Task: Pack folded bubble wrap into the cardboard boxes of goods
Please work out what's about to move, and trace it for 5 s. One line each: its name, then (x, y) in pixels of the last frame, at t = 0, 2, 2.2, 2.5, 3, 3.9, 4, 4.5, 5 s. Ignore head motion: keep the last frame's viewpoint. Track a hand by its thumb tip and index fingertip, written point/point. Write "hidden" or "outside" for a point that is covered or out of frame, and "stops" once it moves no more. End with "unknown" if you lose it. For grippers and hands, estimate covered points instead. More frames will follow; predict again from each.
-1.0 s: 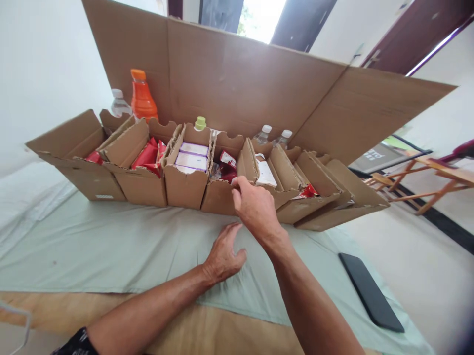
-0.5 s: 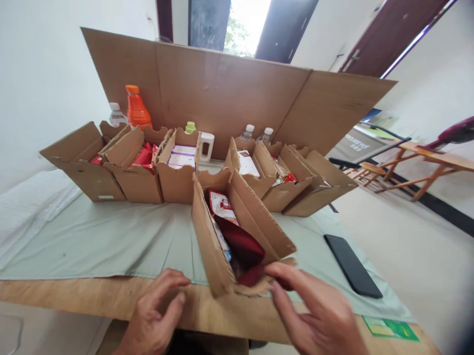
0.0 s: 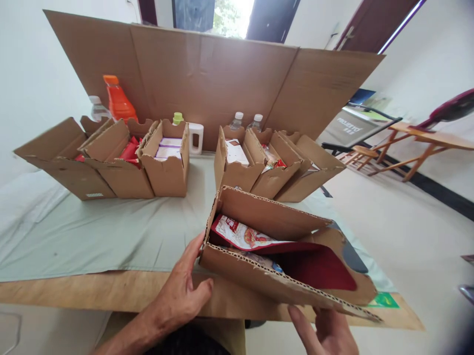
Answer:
cardboard box with dark red pouch: (278, 256) (204, 194) stops
bubble wrap sheet: hidden outside (76, 266) (148, 299) (191, 325) (259, 271) (261, 266) (260, 256) (260, 254)
left hand: (208, 276)/(206, 234) outside (57, 262)/(68, 266) (135, 326)/(159, 302) outside (251, 300)/(245, 283) (250, 301)/(246, 287) (242, 279)/(250, 263) (246, 279)/(250, 262)

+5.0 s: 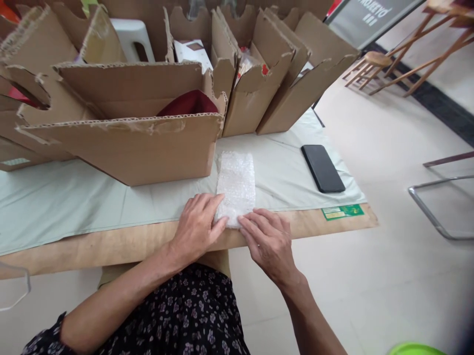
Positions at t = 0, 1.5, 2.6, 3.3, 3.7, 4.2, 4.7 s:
cardboard box with dark red pouch: (137, 126) (137, 126) (137, 126) (148, 129) (148, 128) (146, 129) (148, 117)
bubble wrap sheet: (236, 189) (240, 191) hidden (141, 136) (148, 138) (154, 140) (143, 134)
left hand: (221, 215)/(225, 198) (220, 207)/(220, 196) (90, 180)/(37, 126) (79, 165)/(82, 158) (80, 168)/(83, 161) (82, 165)/(81, 158) (103, 180)/(53, 142)
right hand: (245, 226)/(239, 219) (250, 211)/(245, 200) unknown

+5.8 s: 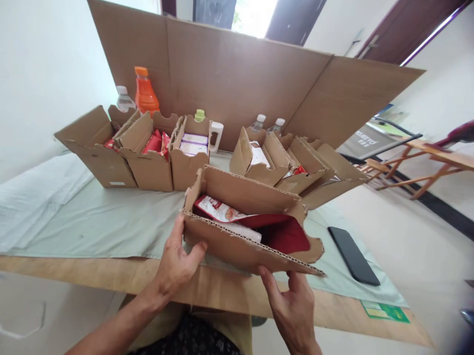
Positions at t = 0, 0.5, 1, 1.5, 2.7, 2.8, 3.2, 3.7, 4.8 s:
cardboard box with dark red pouch: (248, 227) (254, 212) (257, 209) (242, 195) (227, 141) stops
cardboard box with purple-white packs: (191, 153) (191, 153) (191, 153) (191, 153) (191, 153) (192, 151) (194, 179) (250, 247) (235, 192)
left hand: (203, 239)/(193, 210) (210, 205)/(206, 177) (216, 202)/(214, 177) (215, 200)/(215, 177) (193, 185)/(202, 184) (188, 186)/(196, 183) (150, 219)/(148, 204) (185, 257)/(174, 225) (97, 218)/(98, 203)
right hand: (263, 265)/(271, 260) (253, 265)/(269, 249) (244, 270)/(269, 252) (220, 269)/(225, 243) (205, 175)/(204, 154) (200, 170)/(198, 153) (215, 211)/(208, 217) (299, 291)/(297, 266) unknown

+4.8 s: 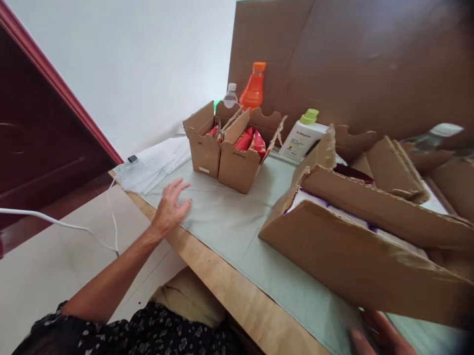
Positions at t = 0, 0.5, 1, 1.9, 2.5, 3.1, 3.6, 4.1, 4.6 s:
bubble wrap sheet: (152, 166) (156, 163) (179, 235) (311, 349) outside (315, 330) outside (301, 341) (290, 335)
left hand: (188, 197)/(190, 185) (142, 173)/(145, 174) (164, 232)/(167, 233) (268, 294)/(275, 283) (270, 278)/(275, 279) (280, 264)/(285, 251) (276, 273)/(271, 262) (265, 327)/(284, 326) outside/(256, 350)

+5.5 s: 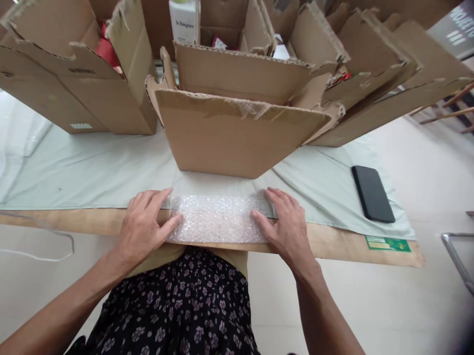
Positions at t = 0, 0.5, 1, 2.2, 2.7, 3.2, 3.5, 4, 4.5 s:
cardboard box with purple-white packs: (237, 113) (237, 113) (237, 113) (237, 113) (242, 116) (274, 163) (174, 134) (128, 136) (130, 119)
bubble wrap sheet: (218, 219) (224, 229) (227, 198) (249, 120) (169, 32) stops
left hand: (176, 211)/(172, 192) (183, 221)/(193, 210) (154, 183)/(162, 186) (213, 34)/(185, 44) (186, 141)/(165, 110) (201, 197)/(182, 156) (146, 193)/(109, 158) (182, 223)/(120, 190) (192, 216)/(134, 180)
right hand: (253, 209)/(260, 194) (269, 234)/(268, 233) (297, 205)/(310, 183) (314, 58)/(317, 63) (292, 145)/(290, 135) (316, 200)/(314, 185) (247, 140)/(247, 118) (187, 93)/(192, 58) (177, 94)/(181, 70)

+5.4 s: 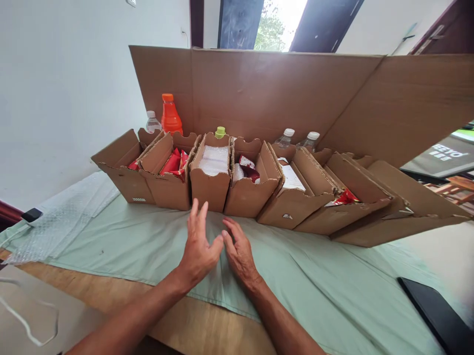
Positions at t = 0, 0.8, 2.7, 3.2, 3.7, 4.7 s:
cardboard box with red snack packets: (172, 172) (174, 229) (245, 228) stops
bubble wrap strip: hidden hidden (82, 240) (233, 300) (245, 299) (235, 326)
left hand: (215, 234)/(208, 202) (129, 258)/(103, 228) (104, 258)/(107, 263) (191, 329)/(200, 317) (213, 306)/(223, 293) (167, 268)/(168, 261)
right hand: (224, 230)/(219, 222) (216, 251)/(208, 247) unknown

